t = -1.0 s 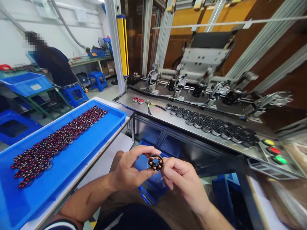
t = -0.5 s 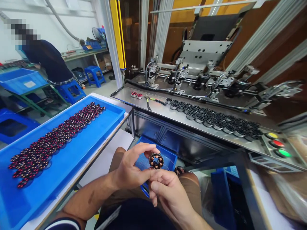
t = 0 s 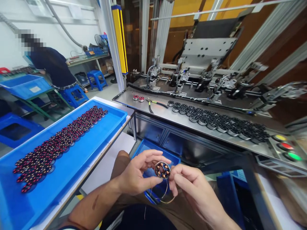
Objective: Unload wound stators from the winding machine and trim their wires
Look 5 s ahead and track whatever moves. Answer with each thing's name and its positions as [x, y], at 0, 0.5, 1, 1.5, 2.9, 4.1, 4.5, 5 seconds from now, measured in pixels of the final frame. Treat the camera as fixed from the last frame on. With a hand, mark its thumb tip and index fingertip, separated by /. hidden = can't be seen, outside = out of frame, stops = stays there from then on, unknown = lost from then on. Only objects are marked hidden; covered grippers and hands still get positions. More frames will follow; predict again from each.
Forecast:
copper-wound stator: [162, 170] [163, 172] [163, 172] [166, 171] [159, 173] [160, 179] [162, 180] [165, 181]
left hand: [164, 182]/[162, 153] [164, 186]/[158, 153] [166, 186]/[162, 156] [174, 183]/[169, 164] [161, 180]/[164, 165] [164, 192]/[167, 170] [168, 195]/[168, 173] [172, 193]/[164, 172]
right hand: [173, 169]/[172, 182] [175, 198]/[179, 199] [177, 172]/[177, 185] [177, 178]/[177, 187] [171, 174]/[169, 180] [168, 188]/[166, 172] [169, 187]/[165, 192] [177, 184]/[172, 187]

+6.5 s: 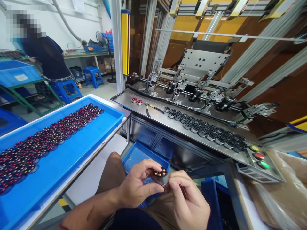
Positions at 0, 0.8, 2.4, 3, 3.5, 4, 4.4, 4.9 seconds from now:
copper-wound stator: [161, 176] [159, 179] [162, 191] [158, 177] [154, 179] [159, 179] [161, 175] [157, 164]
left hand: [163, 190]/[160, 170] [157, 185]/[161, 168] [152, 173]/[161, 194] [156, 162]/[166, 187] [147, 178]/[154, 164] [166, 194]/[166, 173] [166, 193]/[163, 166] [156, 174]/[157, 159]
right hand: [170, 178]/[167, 186] [167, 172]/[164, 186] [172, 190]/[164, 193] unknown

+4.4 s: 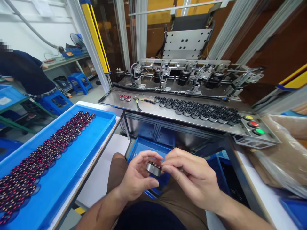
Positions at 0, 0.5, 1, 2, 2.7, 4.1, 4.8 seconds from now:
copper-wound stator: [154, 168] [148, 158] [153, 167] [154, 170] [143, 179] [112, 160] [141, 162]
green-handled wire cutters: [141, 102] [141, 102] [141, 102] [141, 102] [141, 102] [157, 131] [160, 185]
left hand: [160, 186]/[156, 159] [148, 169]/[147, 154] [150, 184]/[146, 147] [159, 180]/[159, 160] [148, 187]/[153, 171] [117, 165]/[115, 150] [147, 169]/[144, 154]
right hand: [166, 163]/[162, 171] [153, 168]/[155, 183] [156, 171]/[149, 163] [175, 167]/[176, 174] [160, 176]/[164, 170] [156, 130]/[148, 130] [158, 197]/[152, 173]

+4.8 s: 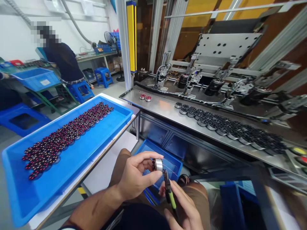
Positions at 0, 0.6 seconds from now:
left hand: [162, 173]/[162, 158] [156, 168]/[158, 161]

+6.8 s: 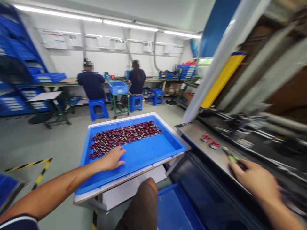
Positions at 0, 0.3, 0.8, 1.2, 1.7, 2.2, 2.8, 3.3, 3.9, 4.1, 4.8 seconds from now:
green-handled wire cutters: hidden [238, 160] [235, 160] [235, 159] [249, 173] stops
red-wound stator: [206, 139] [206, 139] [207, 139] [192, 133] outside hidden outside outside outside outside outside
left hand: [125, 160]/[128, 151] [191, 136]/[191, 132] [218, 137]/[216, 133] [203, 139]/[199, 123] outside unknown

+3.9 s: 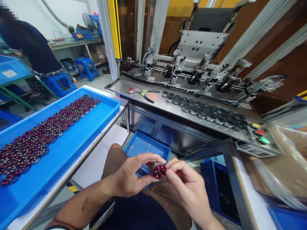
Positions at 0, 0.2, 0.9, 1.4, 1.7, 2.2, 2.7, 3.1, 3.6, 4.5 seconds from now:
red-wound stator: [159, 171] [158, 168] [157, 172] [155, 168] [154, 168] [153, 167] [154, 165] [153, 167] [161, 176] [160, 170]
left hand: [157, 179]/[160, 157] [157, 181]/[158, 157] [161, 174]/[166, 162] [157, 172]/[163, 159] [157, 173]/[163, 160] [156, 171]/[162, 158] [155, 174]/[161, 160] [153, 174]/[161, 160] [167, 193]/[168, 169] [162, 183]/[165, 160]
right hand: [166, 170]/[167, 177] [170, 168]/[170, 178] [166, 171]/[166, 174] [164, 170]/[166, 166] [167, 159]/[166, 167] [167, 169]/[165, 175] [169, 171]/[166, 169] [164, 176]/[161, 179] [166, 193]/[166, 176] [172, 177]/[168, 177]

